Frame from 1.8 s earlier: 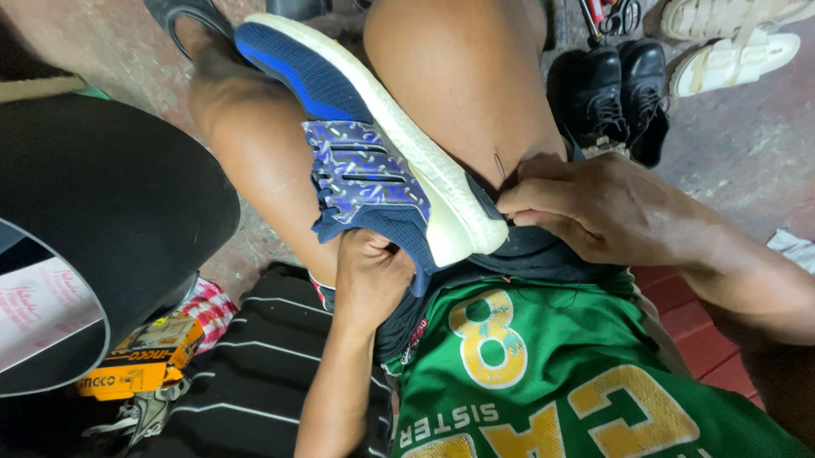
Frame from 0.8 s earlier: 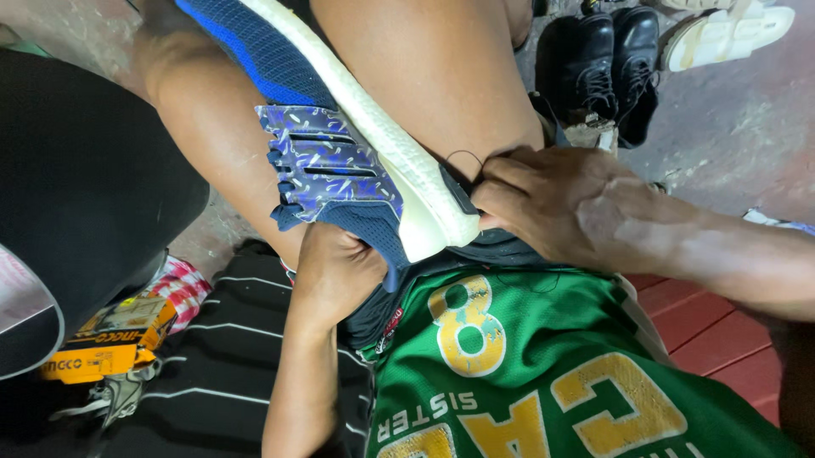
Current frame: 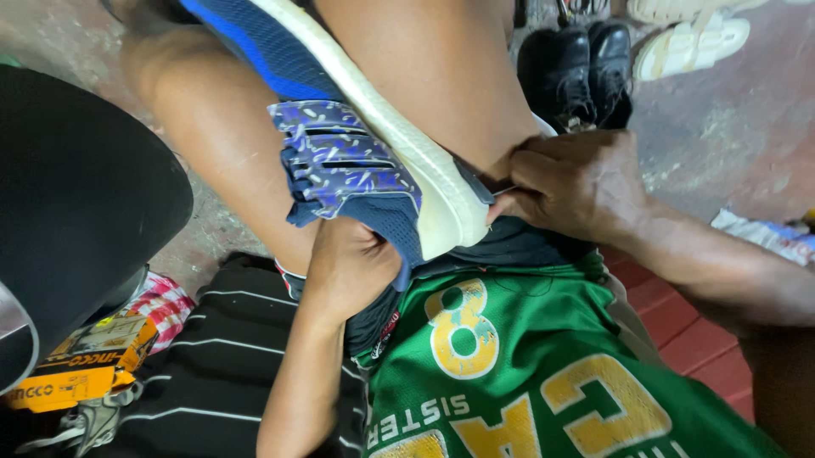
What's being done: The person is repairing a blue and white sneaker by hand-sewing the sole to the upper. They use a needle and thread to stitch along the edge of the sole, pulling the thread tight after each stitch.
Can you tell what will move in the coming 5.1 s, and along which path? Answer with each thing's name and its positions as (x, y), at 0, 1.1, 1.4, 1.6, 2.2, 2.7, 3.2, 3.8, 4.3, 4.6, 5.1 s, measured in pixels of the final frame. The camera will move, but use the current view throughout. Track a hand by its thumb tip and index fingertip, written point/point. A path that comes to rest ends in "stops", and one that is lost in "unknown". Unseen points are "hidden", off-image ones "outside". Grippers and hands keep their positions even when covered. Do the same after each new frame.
blue and white sneaker: (344, 125) (321, 128) (309, 122) (314, 122) (304, 123) (310, 126) (307, 124) (311, 121) (313, 109) (306, 112) (302, 121)
brass-handled sewing awl: (507, 191) (523, 168) (555, 167) (545, 188) (534, 179) (529, 178) (527, 178) (527, 190) (527, 201) (547, 201) (555, 198)
black thread: (494, 191) (490, 181) (497, 193) (491, 216) (501, 192) (469, 182) (491, 193) (474, 198) (479, 208) (471, 239) (481, 214)
left hand: (402, 229)/(408, 229) (382, 229)/(388, 222) (323, 240)/(317, 227) (328, 257)/(325, 256) (510, 212)/(490, 187) (489, 210)/(471, 199) (497, 199)/(484, 190) (469, 199)/(456, 192) (428, 234)/(436, 188) (502, 260)/(467, 161) (513, 262)/(454, 157)
right hand: (481, 217)/(519, 176) (527, 178)/(561, 163) (563, 174)/(590, 159) (547, 193)/(583, 178) (533, 188)/(563, 170) (532, 181)/(560, 168) (526, 181)/(559, 169) (513, 226)/(510, 221) (501, 228)/(507, 215) (513, 235)/(516, 235) (596, 140)/(593, 114)

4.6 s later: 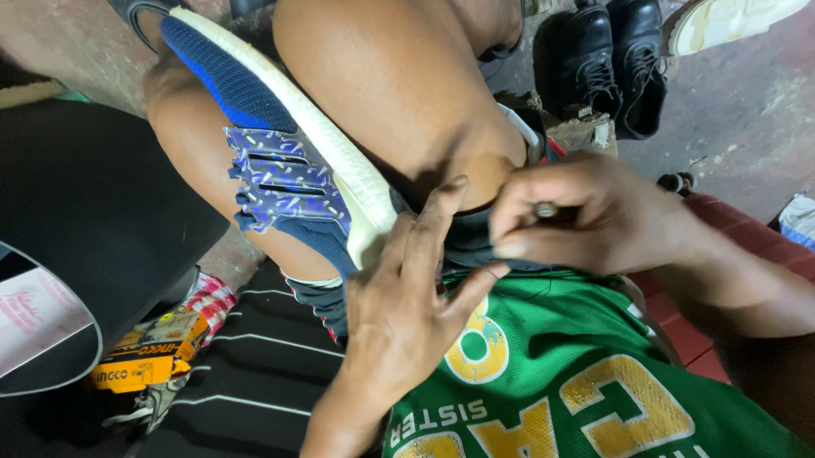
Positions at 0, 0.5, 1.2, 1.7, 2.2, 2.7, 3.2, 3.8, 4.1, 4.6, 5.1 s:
blue and white sneaker: (290, 150) (290, 157) (314, 159) (344, 164) (344, 161) (328, 178) (336, 164) (328, 180) (336, 168) (327, 169) (324, 164)
brass-handled sewing awl: (545, 210) (552, 207) (563, 203) (533, 235) (522, 221) (506, 242) (518, 223) (510, 234) (510, 233) (539, 239) (505, 237)
black thread: (471, 251) (479, 226) (491, 190) (503, 153) (525, 137) (334, 285) (316, 272) (288, 270) (288, 262) (315, 255) (315, 255)
left hand: (499, 273)/(450, 182) (511, 275)/(437, 178) (323, 273)/(332, 264) (396, 268)/(399, 263) (363, 272)/(368, 286) (274, 298)/(259, 340) (254, 275)/(232, 286) (395, 265)/(401, 266) (396, 262)/(397, 275) (391, 255)/(396, 263) (380, 264)/(377, 281)
right hand: (511, 246)/(515, 245) (607, 136)/(601, 109) (561, 188)/(522, 164) (477, 277)/(480, 189) (479, 282)/(477, 200) (468, 286)/(466, 213) (480, 275)/(478, 194) (473, 283)/(466, 202) (469, 271)/(469, 200) (522, 283)/(508, 175) (497, 262)/(496, 231)

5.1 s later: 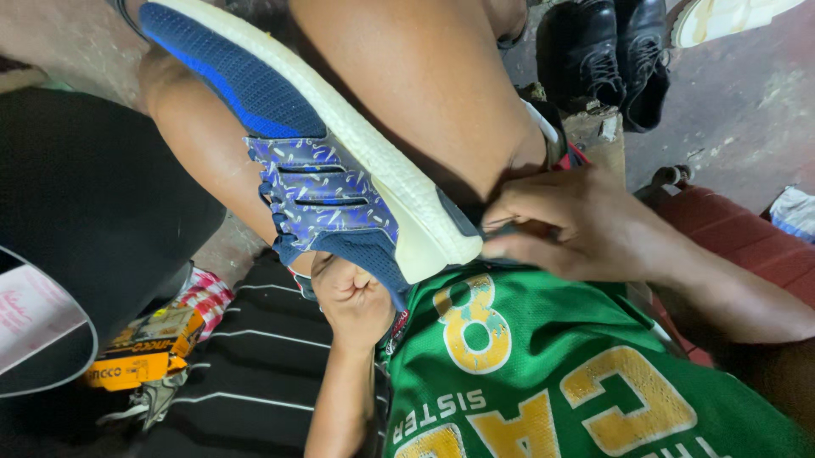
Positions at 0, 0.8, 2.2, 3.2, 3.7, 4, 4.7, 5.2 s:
brass-handled sewing awl: (503, 230) (524, 146) (560, 269) (436, 265) (436, 262) (436, 256) (552, 88) (572, 72)
left hand: (374, 257)/(372, 274) (400, 250)/(406, 253) (528, 289)/(544, 303) (396, 271)/(459, 296) (383, 278)/(441, 313) (396, 296)/(436, 282) (269, 195)/(285, 197) (195, 137)/(198, 126)
right hand: (495, 256)/(493, 224) (508, 173)/(524, 199) (585, 278)/(549, 254) (459, 249)/(416, 251) (443, 270)/(422, 252) (440, 262)/(418, 253) (572, 64)/(568, 79) (591, 50)/(580, 77)

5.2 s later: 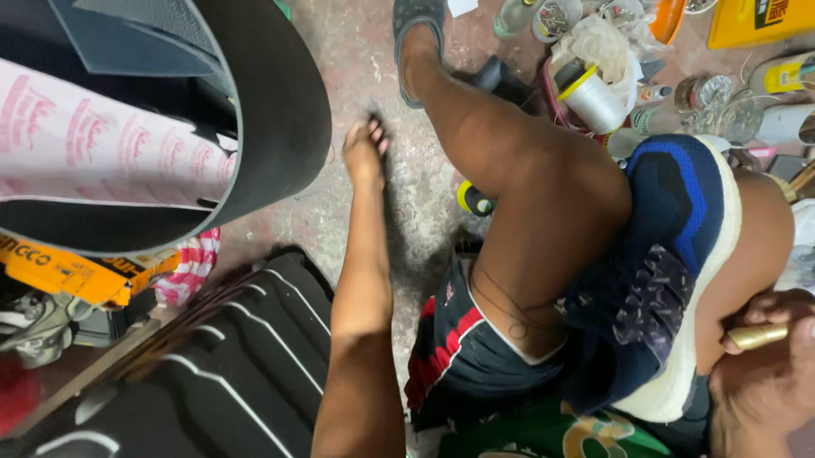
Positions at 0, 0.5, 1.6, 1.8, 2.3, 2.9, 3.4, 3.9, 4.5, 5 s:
blue and white sneaker: (662, 280) (662, 280) (662, 280) (662, 280) (673, 292) (650, 261) (656, 272) (654, 277) (598, 274) (589, 309)
brass-handled sewing awl: (762, 336) (774, 346) (754, 336) (765, 344) (790, 376) outside outside outside (678, 431) (659, 436)
left hand: (362, 121)/(368, 115) (432, 56)/(417, 80) (419, 56)/(415, 76) (427, 100)/(433, 117) (667, 443)/(636, 399) (594, 369)/(602, 307) (576, 363)/(605, 310) (584, 361)/(606, 304) (583, 393)/(587, 363) (625, 446)/(622, 422)
right hand: (796, 337)/(761, 342) (800, 340)/(764, 347) (804, 331)/(768, 338) outside/(781, 344) outside/(804, 361) outside outside outside outside/(698, 420) outside/(674, 430)

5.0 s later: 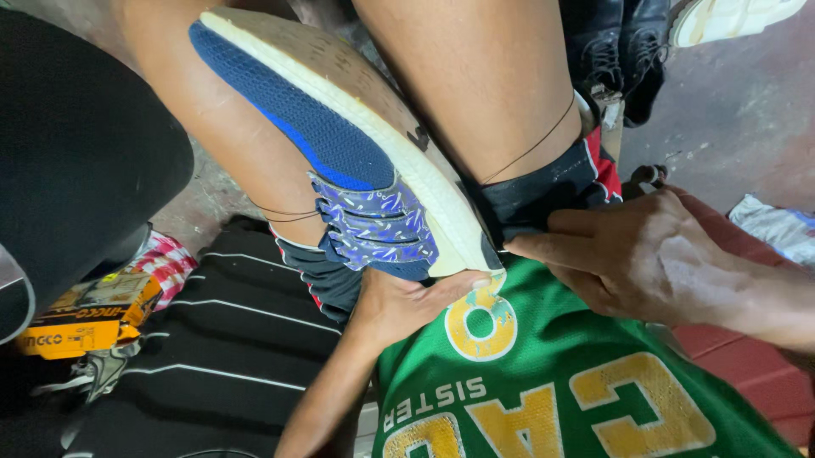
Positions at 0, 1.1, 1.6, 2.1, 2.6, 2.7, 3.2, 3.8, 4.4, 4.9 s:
blue and white sneaker: (363, 172) (408, 164) (428, 165) (424, 159) (415, 160) (408, 152) (454, 133) (472, 117) (471, 114) (431, 126)
black thread: (287, 215) (287, 215) (287, 215) (287, 215) (287, 215) (287, 215) (287, 215) (287, 215) (313, 212) (322, 245)
left hand: (478, 277)/(470, 256) (485, 289)/(471, 262) (490, 283)/(479, 272) (489, 278)/(459, 280) (495, 281)/(478, 252) (488, 287)/(467, 250) (452, 286)/(441, 263) (399, 288)/(377, 267) (282, 288)/(275, 290) (447, 270)/(446, 254)
right hand: (549, 265)/(511, 239) (557, 265)/(530, 246) (547, 268)/(530, 251) (531, 248)/(535, 251) (544, 263)/(534, 250) (543, 253)/(538, 240) (576, 215)/(564, 223) (600, 200)/(587, 205) (583, 217)/(575, 220) (563, 227)/(551, 227)

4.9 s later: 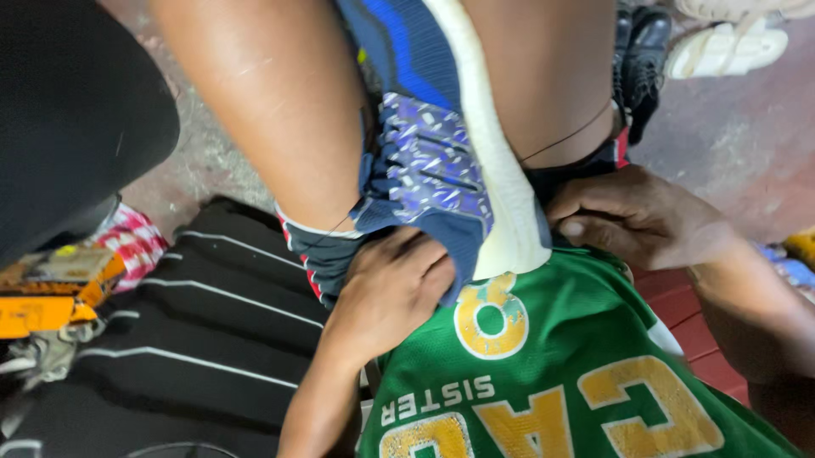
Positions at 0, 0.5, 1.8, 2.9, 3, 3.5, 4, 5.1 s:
blue and white sneaker: (439, 125) (428, 134) (422, 146) (418, 147) (418, 147) (404, 145) (410, 148) (405, 135)
brass-handled sewing awl: hidden hidden hidden hidden hidden (572, 211) (592, 220) (520, 259)
black thread: (334, 226) (565, 139) (565, 136) (563, 139) (563, 140) (547, 134) (546, 138) (524, 239)
left hand: (452, 264)/(452, 249) (413, 252)/(419, 259) (438, 254)/(434, 263) (444, 266)/(430, 276) (444, 265)/(427, 276) (436, 262)/(437, 255) (433, 293)/(421, 283) (460, 249)/(454, 208)
right hand: (567, 230)/(554, 230) (555, 239)/(540, 234) (554, 245)/(555, 235) (533, 251)/(581, 233) (531, 250)/(581, 232) (573, 222)/(620, 198) (594, 227)/(631, 204) (495, 271)/(490, 255)

